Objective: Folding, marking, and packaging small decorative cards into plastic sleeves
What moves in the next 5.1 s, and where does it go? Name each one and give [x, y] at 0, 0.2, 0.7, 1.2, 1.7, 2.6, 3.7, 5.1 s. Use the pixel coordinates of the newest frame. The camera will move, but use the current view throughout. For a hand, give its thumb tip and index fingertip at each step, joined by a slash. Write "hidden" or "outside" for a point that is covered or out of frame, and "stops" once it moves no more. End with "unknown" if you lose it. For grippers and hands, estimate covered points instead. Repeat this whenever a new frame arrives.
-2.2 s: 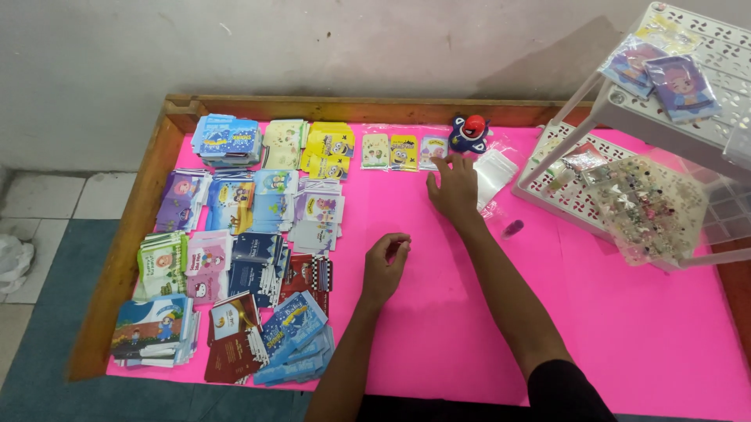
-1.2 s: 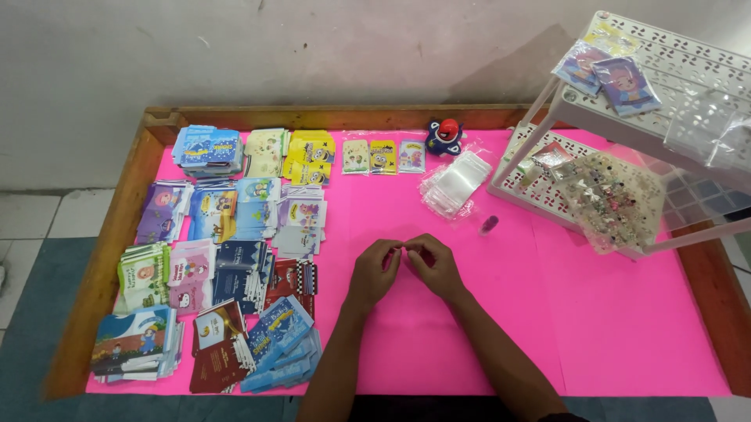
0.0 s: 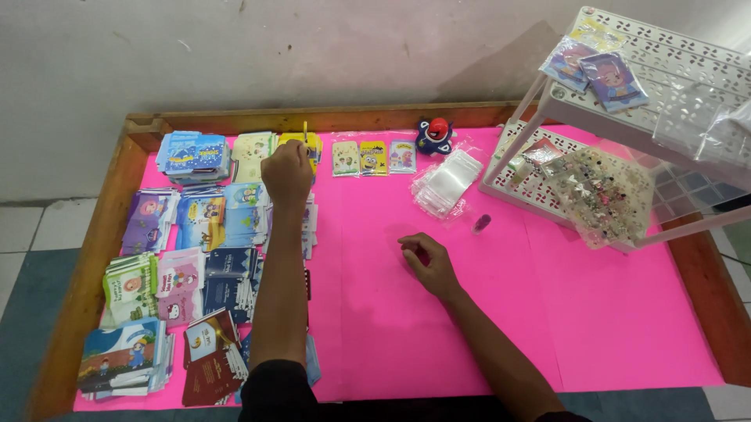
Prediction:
yellow Minion card envelope: [305, 136] [368, 207] [395, 243] [393, 239] [392, 234] [392, 240] [382, 236] [401, 243]
left hand: [299, 146]/[301, 148] [367, 198]/[376, 190] [389, 233]/[384, 215] [406, 268]/[396, 255] [394, 263]/[393, 261] [386, 268]/[387, 259] [388, 271]/[397, 262] [395, 271]/[387, 269]
right hand: [405, 250]/[399, 241] [411, 250]/[417, 217] [413, 249]/[410, 240] [409, 249]/[409, 234] [398, 265]/[400, 255] [406, 266]/[405, 258] [422, 265]/[405, 243] [402, 268]/[405, 263]

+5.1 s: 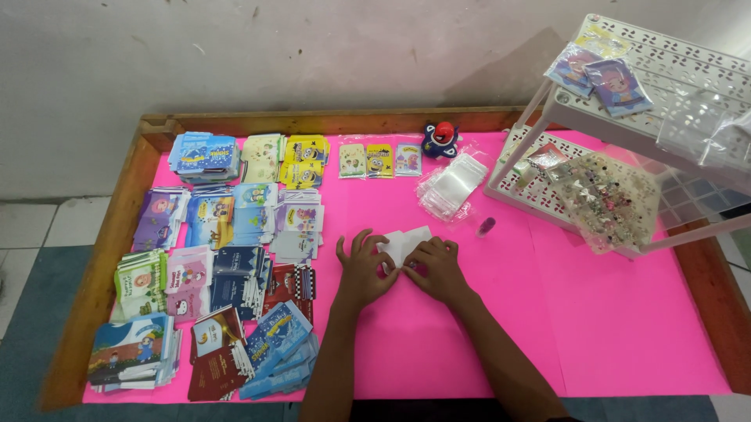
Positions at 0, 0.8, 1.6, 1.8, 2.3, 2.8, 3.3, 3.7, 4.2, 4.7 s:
left hand: [397, 272]/[390, 270] [388, 268]/[379, 236] [394, 265]/[386, 256] [389, 259]/[384, 258] [388, 259]/[387, 257] [392, 264]/[390, 263] [376, 252]/[376, 253] [396, 253]/[392, 249] [393, 257]/[399, 251] [379, 259]/[385, 248]
right hand: [404, 269]/[407, 265] [411, 263]/[415, 252] [405, 261]/[409, 247] [401, 268]/[408, 247] [407, 265]/[412, 236] [416, 246]/[421, 231] [406, 271]/[407, 261] [410, 266]/[407, 260] [413, 265]/[413, 255] [413, 269]/[409, 249]

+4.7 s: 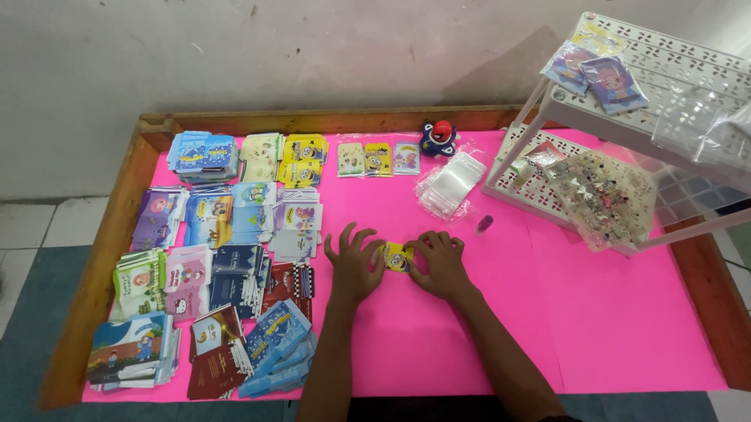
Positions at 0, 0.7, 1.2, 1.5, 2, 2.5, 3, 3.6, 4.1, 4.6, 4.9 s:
purple glue stick: [483, 224] [483, 224] [483, 224] [483, 224] [484, 224] [421, 258] [405, 273] [406, 273] [424, 257] [411, 243] [420, 255]
left hand: [378, 257]/[384, 246] [387, 274]/[386, 251] [395, 263]/[392, 246] [383, 256]/[383, 250] [379, 249]/[376, 245] stops
right hand: [412, 267]/[408, 247] [415, 264]/[411, 242] [413, 256]/[408, 248] [412, 258]/[406, 244] [475, 227]/[494, 223] [415, 262]/[416, 248] [395, 276]/[399, 266] [395, 276]/[399, 265] [414, 259]/[420, 250] [403, 245]/[408, 236] [411, 256]/[415, 248]

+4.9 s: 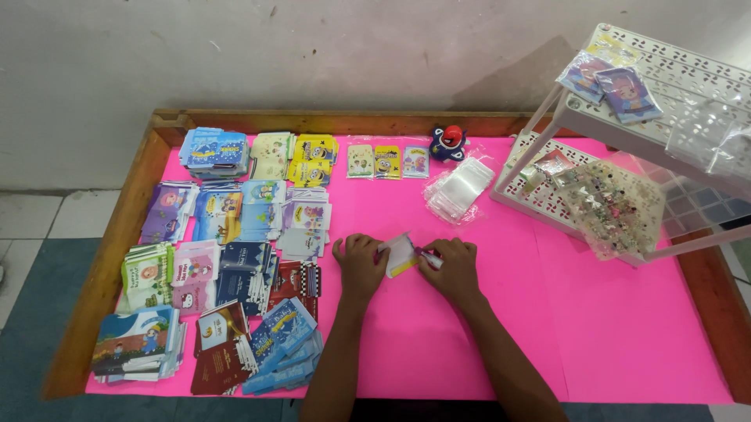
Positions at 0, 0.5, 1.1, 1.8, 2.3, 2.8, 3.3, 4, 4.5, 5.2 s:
yellow Minion card envelope: [398, 254] [398, 253] [398, 253] [399, 253] [402, 255] [404, 255] [406, 257] [401, 269] [410, 259] [402, 261]
purple glue stick: [428, 258] [425, 245] [418, 271] [421, 270] [470, 226] [504, 225] stops
left hand: [386, 249]/[383, 245] [386, 250]/[382, 246] [387, 249]/[383, 246] [385, 251]/[383, 246] [383, 254]/[385, 246] [385, 253]/[388, 245] [389, 257]/[393, 246] [379, 281]/[404, 262] [404, 269]/[408, 258] [397, 272]/[395, 255]
right hand: [420, 259]/[424, 250] [417, 247]/[421, 239] [408, 273]/[411, 264] [411, 272]/[416, 264] [464, 231]/[468, 219] [495, 230]/[507, 220] [455, 243]/[462, 229] [415, 264]/[415, 254] [415, 262]/[412, 248] [415, 270]/[411, 248]

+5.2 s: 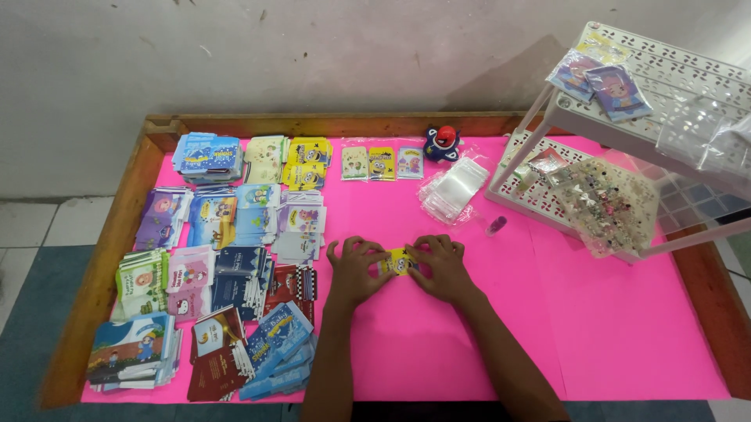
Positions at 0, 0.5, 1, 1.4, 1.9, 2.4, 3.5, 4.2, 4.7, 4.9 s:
yellow Minion card envelope: [397, 263] [404, 262] [404, 252] [395, 248] [405, 254] [401, 251] [409, 265] [415, 244] [411, 271] [406, 288]
clear plastic sleeve: hidden hidden hidden hidden hidden [454, 190] [404, 244] stops
left hand: [392, 273]/[389, 257] [394, 274]/[395, 268] [399, 255]/[398, 255] [389, 250]/[390, 254] [399, 256]/[397, 257] [398, 255]/[393, 261] [405, 267]/[402, 266] [391, 249]/[397, 250] [396, 250]/[398, 241] [397, 253]/[393, 240]
right hand: [410, 271]/[406, 250] [410, 273]/[410, 250] [414, 257]/[416, 255] [400, 265]/[406, 247] [412, 252]/[415, 258] [447, 217]/[449, 198] [415, 239]/[407, 241] [425, 243]/[426, 242] [416, 262]/[418, 263] [411, 279]/[413, 276]

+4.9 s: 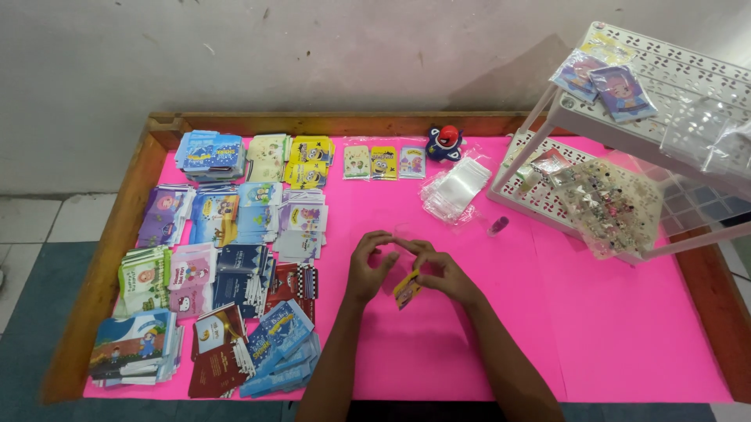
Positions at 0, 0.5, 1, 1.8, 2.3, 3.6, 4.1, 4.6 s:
yellow Minion card envelope: [407, 287] [397, 306] [429, 247] [412, 250] [422, 230] [418, 233] [411, 247] [414, 255]
clear plastic sleeve: [402, 240] [399, 240] [388, 240] [401, 251] [406, 267] [405, 271] [404, 273] [405, 278]
left hand: [398, 252]/[394, 239] [395, 248]/[392, 239] [386, 242]/[394, 237] [394, 248]/[399, 245] [405, 254]/[405, 251] stops
right hand: [412, 279]/[414, 276] [401, 296]/[402, 292] [438, 242]/[441, 241] [422, 244]/[421, 242] [435, 231]/[436, 232] [428, 234]/[430, 235] [420, 245]/[421, 245] [423, 242]/[423, 233]

